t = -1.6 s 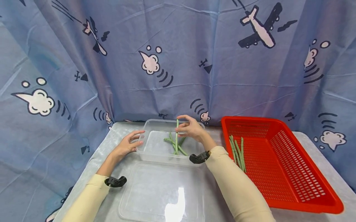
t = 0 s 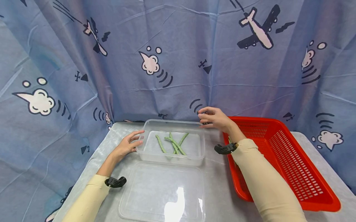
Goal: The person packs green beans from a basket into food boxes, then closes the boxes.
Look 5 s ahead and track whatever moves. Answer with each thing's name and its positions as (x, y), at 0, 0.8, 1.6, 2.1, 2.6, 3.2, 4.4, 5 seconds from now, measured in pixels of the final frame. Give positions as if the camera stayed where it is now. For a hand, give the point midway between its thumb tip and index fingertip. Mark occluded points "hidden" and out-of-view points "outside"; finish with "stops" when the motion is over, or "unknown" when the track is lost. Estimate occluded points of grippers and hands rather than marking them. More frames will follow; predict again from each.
green bean: (241, 150) (241, 150) (247, 156) (247, 156) (246, 155) (245, 153) (249, 144) (247, 136)
right hand: (205, 115) (235, 116) (246, 139) (249, 142) (249, 143) (248, 141) (253, 127) (251, 119)

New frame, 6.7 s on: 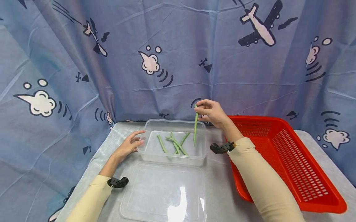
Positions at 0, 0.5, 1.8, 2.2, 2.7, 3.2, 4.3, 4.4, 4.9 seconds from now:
green bean: (195, 125) (185, 133) (173, 143) stops
right hand: (201, 108) (191, 115) (195, 118) (214, 109) (241, 112) (247, 132) (246, 144) (246, 142) (246, 134)

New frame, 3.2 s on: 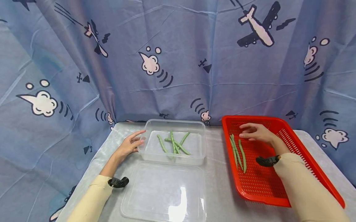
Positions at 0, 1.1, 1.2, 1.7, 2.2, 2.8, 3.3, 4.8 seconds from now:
green bean: (244, 155) (243, 154) (243, 153) (243, 148) (246, 136) (243, 129) (230, 125) (179, 135)
right hand: (246, 132) (246, 143) (245, 142) (246, 133) (251, 122) (246, 114) (232, 109) (184, 122)

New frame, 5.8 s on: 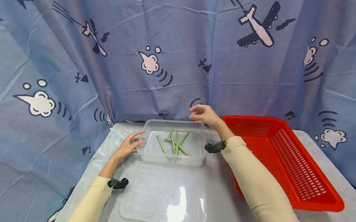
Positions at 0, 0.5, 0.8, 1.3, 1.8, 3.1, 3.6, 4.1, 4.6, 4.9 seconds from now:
right hand: (196, 115) (215, 112) (225, 112) (242, 114) (244, 127) (238, 141) (238, 142) stops

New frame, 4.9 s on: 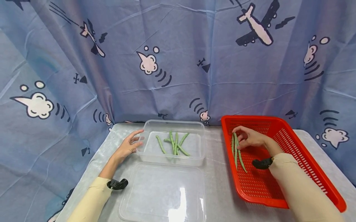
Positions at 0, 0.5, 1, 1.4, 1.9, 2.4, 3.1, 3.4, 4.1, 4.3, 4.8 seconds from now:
green bean: (239, 152) (241, 146) (242, 140) (241, 128) (231, 120) (207, 120) (182, 131) (176, 137) (177, 145) stops
right hand: (241, 141) (243, 133) (247, 124) (248, 113) (238, 104) (213, 106) (187, 115) (181, 121) (188, 125) (196, 121) (223, 113)

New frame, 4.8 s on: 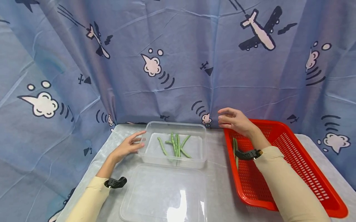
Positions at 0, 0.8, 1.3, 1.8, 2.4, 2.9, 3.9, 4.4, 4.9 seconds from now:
green bean: (236, 154) (236, 154) (236, 155) (237, 153) (241, 147) (245, 136) (226, 121) (205, 124) (188, 134)
right hand: (225, 116) (242, 138) (243, 144) (244, 144) (249, 134) (257, 121) (233, 106) (212, 107) (194, 117)

